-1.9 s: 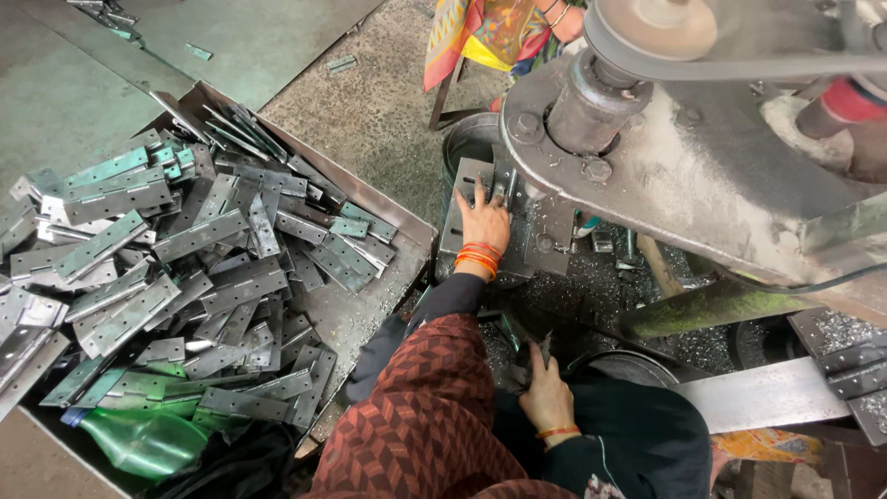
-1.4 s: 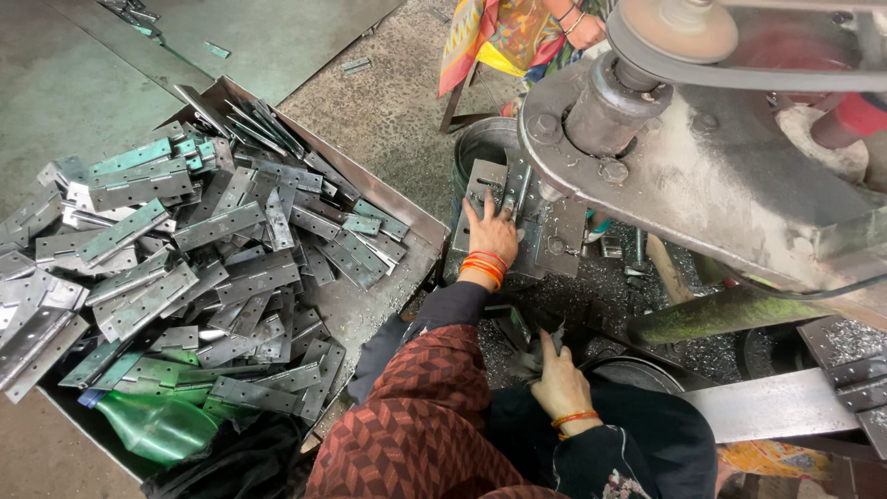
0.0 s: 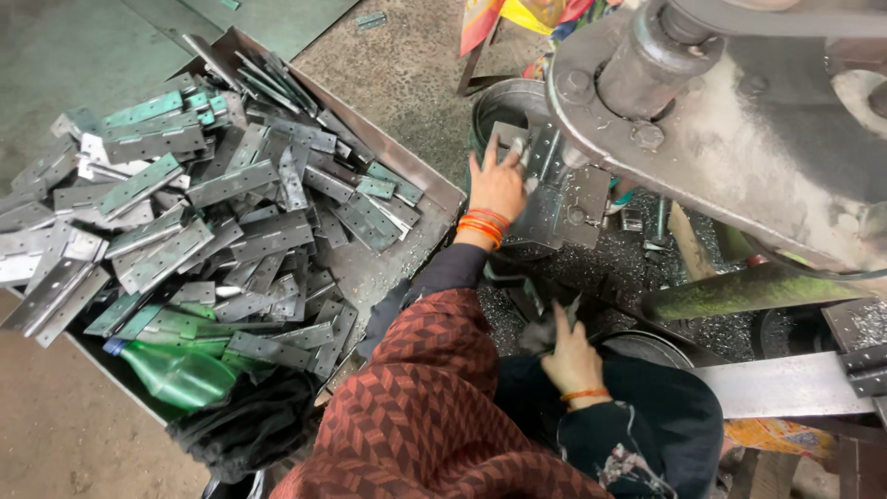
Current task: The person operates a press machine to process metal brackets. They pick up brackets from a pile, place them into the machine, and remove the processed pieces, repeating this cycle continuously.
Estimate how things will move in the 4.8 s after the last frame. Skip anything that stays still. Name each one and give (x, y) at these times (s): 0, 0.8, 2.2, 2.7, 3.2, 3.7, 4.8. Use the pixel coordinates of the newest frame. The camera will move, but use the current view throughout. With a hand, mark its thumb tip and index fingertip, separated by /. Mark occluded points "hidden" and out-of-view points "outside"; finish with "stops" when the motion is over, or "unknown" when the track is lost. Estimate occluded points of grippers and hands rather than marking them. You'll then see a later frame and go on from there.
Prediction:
steel hinge bracket: hidden hidden (362, 265) (340, 247) (457, 210) (539, 215) (540, 198)
bent metal press lever: (534, 295) (517, 278) (524, 275) (523, 273) (524, 276) (536, 293) (535, 290)
frayed grey rag: (549, 327) (551, 307) (540, 298) (541, 299) (542, 301) (548, 308) (551, 308)
left hand: (524, 185)/(520, 161) (385, 239)/(357, 227) (368, 293)/(330, 284) (349, 268)/(314, 253) (449, 210)/(436, 172) (534, 267)/(560, 249) (530, 240)/(535, 233)
right hand: (547, 355)/(558, 302) (545, 332)/(558, 288) (536, 319)/(553, 283) (537, 322)/(551, 283) (541, 326)/(553, 285) (548, 326)/(556, 287) (557, 334)/(559, 287)

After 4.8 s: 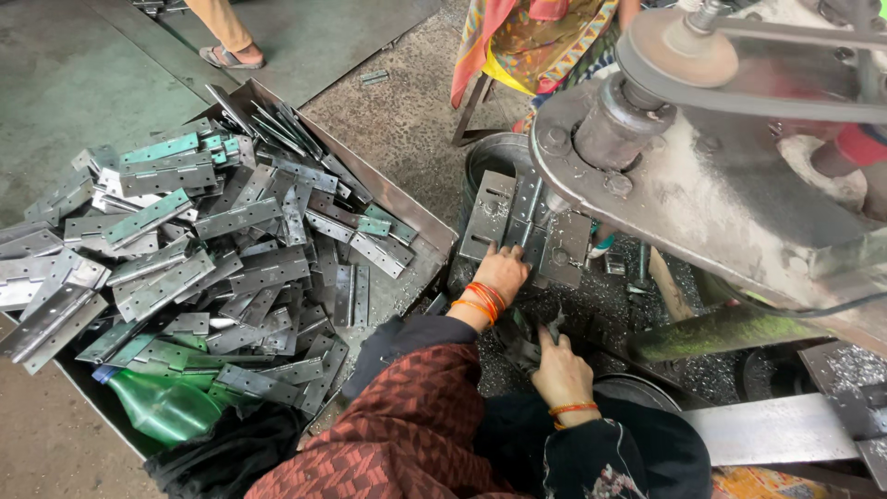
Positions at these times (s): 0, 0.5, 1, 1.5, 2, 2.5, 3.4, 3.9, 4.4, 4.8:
steel hinge bracket: (523, 237) (525, 241) (523, 241) (523, 237) (525, 216) (521, 222) (516, 224) (517, 220) (524, 214) (525, 213)
bent metal press lever: (520, 326) (520, 327) (519, 328) (519, 327) (518, 305) (514, 322) (511, 357) (513, 342) stops
frayed grey rag: (536, 344) (538, 346) (537, 347) (536, 345) (533, 324) (527, 345) (518, 387) (527, 360) stops
left hand: (514, 277)/(519, 270) (516, 277)/(526, 271) (513, 278)/(527, 270) (514, 273)/(521, 260) (513, 248)/(510, 244) (508, 257)/(507, 251) (511, 255)/(507, 250) (516, 249)/(511, 248) (519, 252)/(514, 244) (521, 254)/(513, 243)
right hand: (542, 370)/(543, 323) (541, 374)/(546, 325) (533, 373)/(544, 326) (533, 369)/(544, 323) (528, 347)/(542, 302) (529, 373)/(536, 327) (516, 408)/(524, 353) (535, 389)/(535, 340) stops

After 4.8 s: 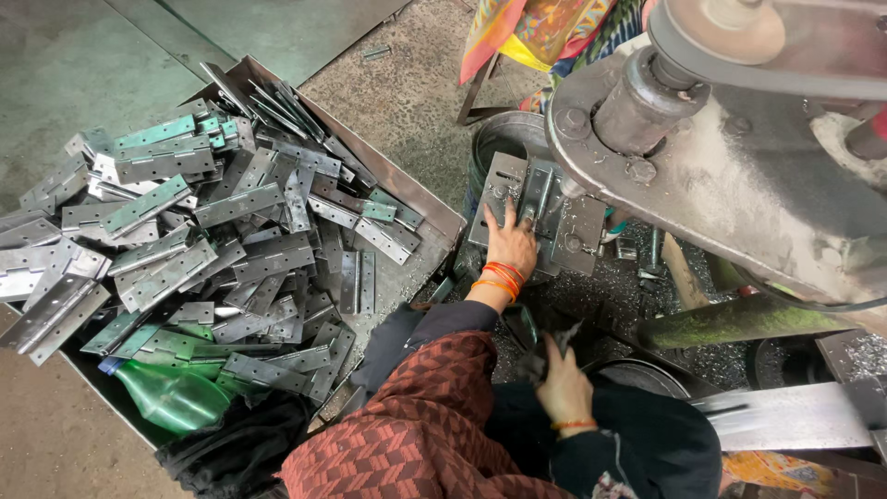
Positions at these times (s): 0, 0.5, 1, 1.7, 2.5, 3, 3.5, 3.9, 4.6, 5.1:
steel hinge bracket: (541, 198) (540, 200) (538, 195) (552, 169) (537, 180) (537, 194) (527, 243) (532, 240) (596, 269) (537, 251)
frayed grey rag: (545, 355) (547, 346) (547, 342) (551, 337) (548, 336) (546, 354) (549, 346) (547, 354) (555, 362) (555, 362)
left hand: (536, 241)/(527, 230) (533, 243)/(526, 228) (526, 233)/(523, 216) (538, 218)/(537, 202) (528, 214)/(528, 197) (526, 227)/(522, 214) (522, 286)/(516, 281) (524, 272)/(522, 266) (562, 252)/(566, 241) (522, 264)/(526, 248)
right hand: (545, 381)/(549, 331) (548, 372)/(550, 321) (539, 376)/(542, 326) (546, 358)/(549, 314) (549, 367)/(546, 322) (548, 384)/(546, 331) (552, 365)/(549, 318) (555, 366)/(549, 322) (617, 298)/(625, 290) (545, 303)/(543, 282)

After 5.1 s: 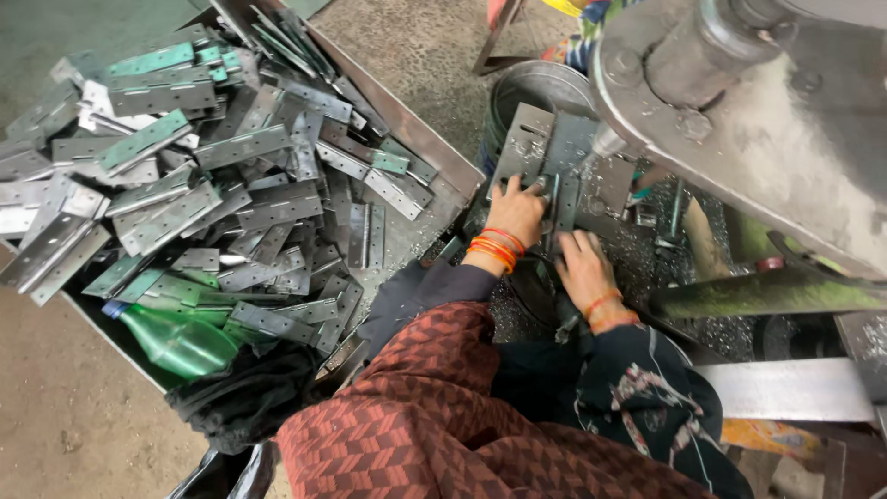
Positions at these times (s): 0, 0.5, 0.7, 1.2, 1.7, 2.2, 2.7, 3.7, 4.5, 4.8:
steel hinge bracket: (554, 205) (556, 180) (559, 176) (556, 180) (568, 148) (552, 188) (555, 169) (557, 163) (562, 147) (561, 154)
bent metal press lever: (545, 280) (545, 280) (543, 284) (543, 279) (549, 265) (538, 307) (543, 278) (536, 299) (537, 282) (542, 277)
left hand: (537, 218)/(543, 201) (535, 216)/(538, 199) (538, 219)/(539, 200) (534, 219)/(533, 203) (547, 180)/(548, 167) (536, 217)/(537, 204) (541, 199)/(537, 194) (544, 197)/(537, 194) (555, 179)/(549, 174) (552, 190)/(544, 184)
right hand: (558, 260)/(558, 238) (549, 297)/(561, 260) (537, 324)/(561, 280) (545, 310)/(564, 275) (545, 304)/(567, 270) (531, 337)/(553, 305) (546, 310)/(564, 278) (529, 331)/(548, 298) (534, 317)/(552, 287) (542, 312)/(560, 278)

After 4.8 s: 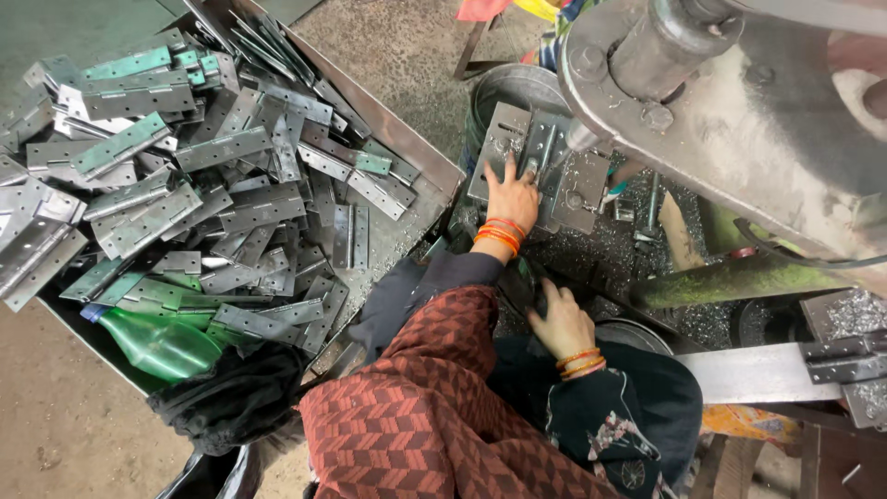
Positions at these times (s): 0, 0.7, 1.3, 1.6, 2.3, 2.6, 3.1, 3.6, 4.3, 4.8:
steel hinge bracket: (543, 155) (545, 147) (548, 140) (542, 148) (553, 140) stops
steel hinge bracket: (351, 236) (351, 236) (351, 236) (351, 236) (351, 236) (351, 236) (351, 236) (331, 228) (497, 189) (536, 206)
steel hinge bracket: (381, 191) (381, 191) (381, 191) (381, 191) (381, 191) (379, 199) (369, 231) (366, 244) stops
bent metal press lever: (528, 277) (526, 284) (521, 300) (521, 295) (510, 256) (513, 268) (511, 264) (513, 268) (520, 268) (527, 283)
left hand: (536, 191)/(528, 186) (534, 196)/(528, 187) (536, 180)/(530, 170) (522, 196)/(519, 176) (390, 236)/(382, 220) (416, 222)/(414, 206) (383, 272)/(378, 267) (342, 252)/(330, 232) (488, 196)/(487, 158) (523, 208)/(516, 184)
right hand: (530, 313)/(546, 278) (524, 325)/(540, 288) (517, 335)/(533, 302) (520, 336)/(536, 295) (533, 298)/(546, 268) (534, 305)/(548, 275) stops

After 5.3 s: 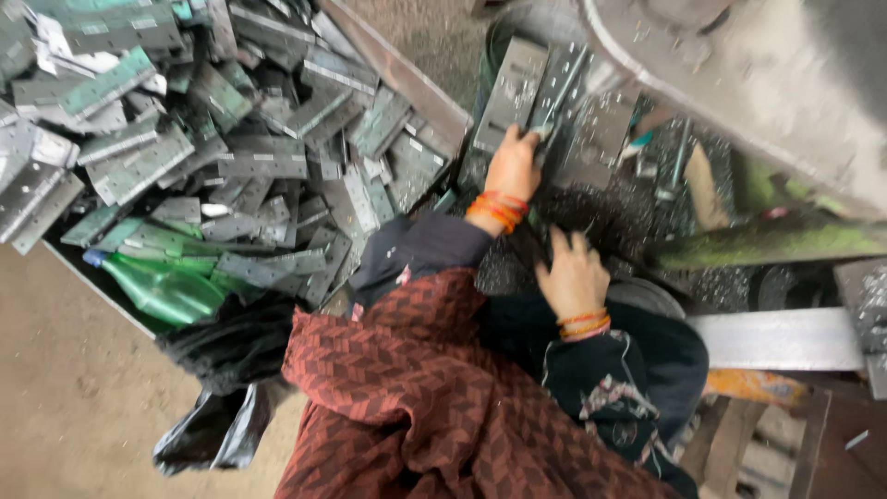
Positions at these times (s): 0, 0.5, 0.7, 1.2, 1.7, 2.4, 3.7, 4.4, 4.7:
steel hinge bracket: (543, 146) (540, 155) (546, 146) (550, 128) (550, 107) (553, 97) (545, 92) (529, 147) (528, 166)
bent metal press lever: (538, 236) (533, 242) (534, 234) (531, 254) (526, 253) (525, 255) (525, 249) stops
left hand: (533, 160)/(539, 136) (530, 212)/(531, 170) (525, 179)/(524, 169) (532, 164)/(529, 160) (543, 141)/(532, 139) (540, 143)/(536, 139) (533, 137)/(529, 117) (521, 186)/(511, 175) (523, 182)/(524, 170)
right hand: (539, 265)/(555, 226) (531, 267)/(551, 226) (533, 268)/(556, 227) (523, 298)/(545, 257) (521, 288)/(542, 249) (522, 293)/(539, 255) (524, 289)/(539, 250) (524, 280)/(542, 240) (521, 275)/(541, 238)

